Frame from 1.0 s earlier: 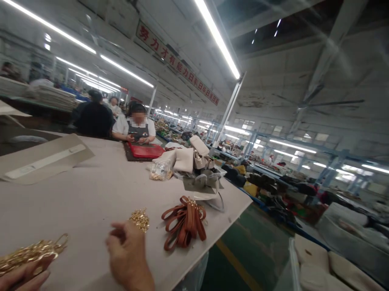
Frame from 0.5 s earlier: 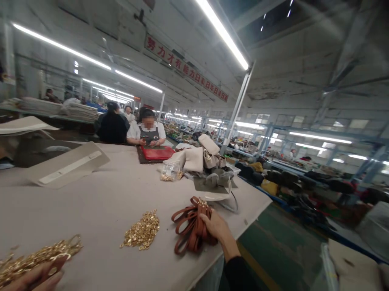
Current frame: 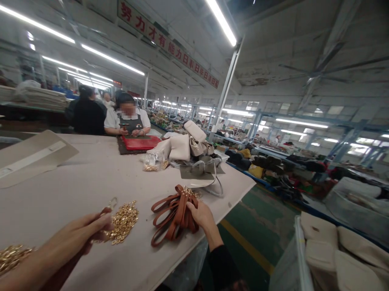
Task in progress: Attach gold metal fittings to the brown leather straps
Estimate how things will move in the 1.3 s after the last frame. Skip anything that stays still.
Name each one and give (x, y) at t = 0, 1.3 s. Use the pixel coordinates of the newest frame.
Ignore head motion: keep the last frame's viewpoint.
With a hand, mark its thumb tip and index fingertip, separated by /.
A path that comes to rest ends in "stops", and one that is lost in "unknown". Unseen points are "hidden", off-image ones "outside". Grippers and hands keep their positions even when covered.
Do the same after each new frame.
bundle of brown leather straps: (175, 217) (193, 233)

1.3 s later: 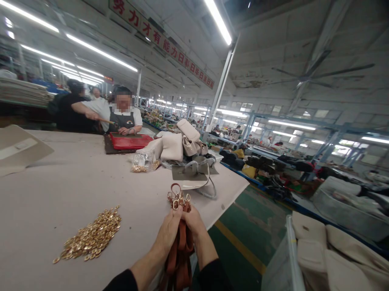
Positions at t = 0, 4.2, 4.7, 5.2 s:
bundle of brown leather straps: (181, 242) outside outside outside
translucent plastic bag: (174, 282) (174, 282) (174, 282) outside
right hand: (174, 211)/(178, 204) outside (195, 278)/(191, 284) outside

